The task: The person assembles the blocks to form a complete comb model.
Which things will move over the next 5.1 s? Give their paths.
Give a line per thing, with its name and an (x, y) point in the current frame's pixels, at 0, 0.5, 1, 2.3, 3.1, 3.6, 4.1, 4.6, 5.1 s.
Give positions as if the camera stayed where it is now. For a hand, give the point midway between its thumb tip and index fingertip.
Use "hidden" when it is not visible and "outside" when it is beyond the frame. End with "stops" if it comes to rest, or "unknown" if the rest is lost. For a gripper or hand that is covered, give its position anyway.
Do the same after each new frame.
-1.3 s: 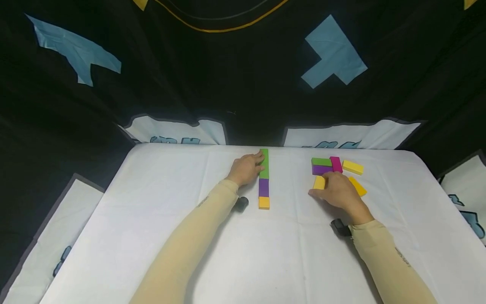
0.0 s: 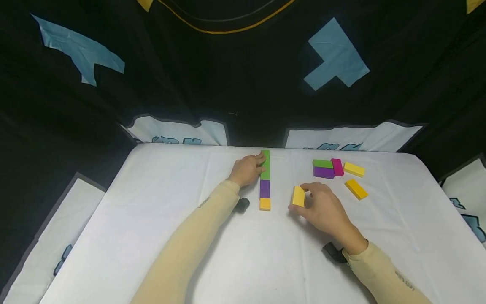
light yellow block: (298, 197) (287, 205) (278, 210) (267, 218) stops
right hand: (290, 198) (278, 207) (269, 212) (258, 220) (257, 221) (260, 223) (256, 224) (256, 223) (265, 214)

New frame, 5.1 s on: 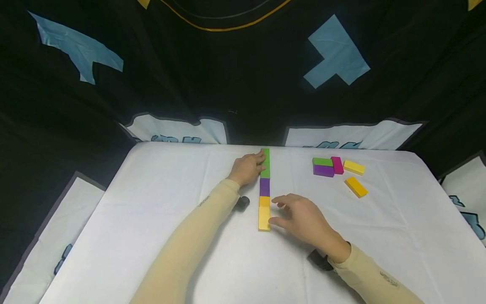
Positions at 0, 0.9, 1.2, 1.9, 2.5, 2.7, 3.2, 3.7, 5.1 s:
orange-yellow block: (356, 187) (356, 187) (356, 187) (355, 186) (355, 186) (355, 187) (354, 186) (354, 186) (336, 195)
right hand: (265, 212) (313, 184) (328, 181) (343, 183) (342, 187) (344, 188) (343, 188) (344, 186) (328, 197)

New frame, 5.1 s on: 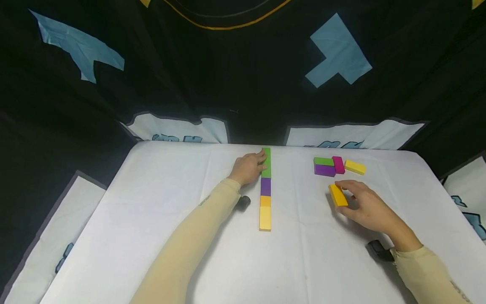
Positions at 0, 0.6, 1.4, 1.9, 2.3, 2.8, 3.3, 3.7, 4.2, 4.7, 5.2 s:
orange-yellow block: (338, 195) (314, 209) (292, 225) (280, 235) (273, 240) (269, 243) (267, 243) stops
right hand: (329, 197) (305, 210) (283, 226) (272, 234) (264, 240) (259, 243) stops

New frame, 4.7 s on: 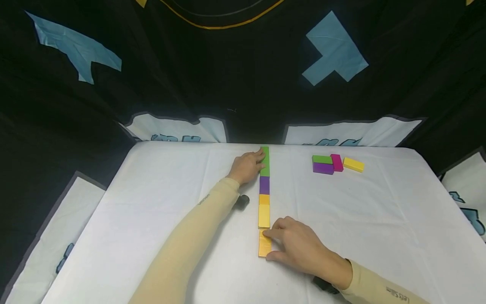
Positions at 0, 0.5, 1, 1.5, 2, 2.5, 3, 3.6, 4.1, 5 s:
right hand: (259, 245) (258, 243) (258, 242) (258, 242) (281, 208) (304, 181) (315, 168) (318, 169) (317, 171) (313, 177)

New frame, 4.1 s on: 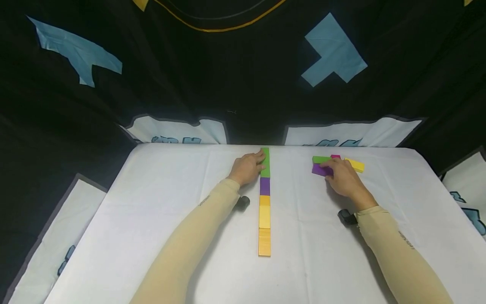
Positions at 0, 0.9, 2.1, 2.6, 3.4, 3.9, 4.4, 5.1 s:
purple block: (322, 171) (321, 172) (299, 160) (291, 155) (280, 150) stops
right hand: (317, 171) (313, 178) (292, 161) (283, 157) (272, 155) (272, 151) (276, 151) (277, 151)

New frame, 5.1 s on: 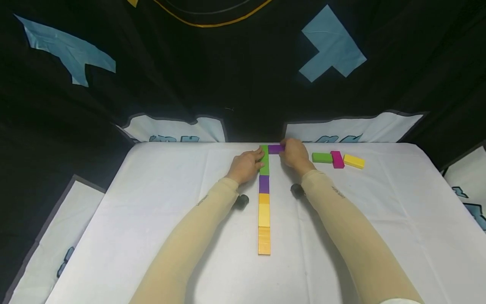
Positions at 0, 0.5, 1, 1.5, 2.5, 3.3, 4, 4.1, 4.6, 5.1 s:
magenta block: (337, 160) (337, 160) (337, 160) (337, 160) (337, 159) (339, 156) (318, 154) (314, 156) (295, 161) (285, 164)
right hand: (276, 148) (276, 148) (289, 149) (324, 148) (328, 157) (330, 156) (311, 156) (307, 157) (288, 162) (278, 164)

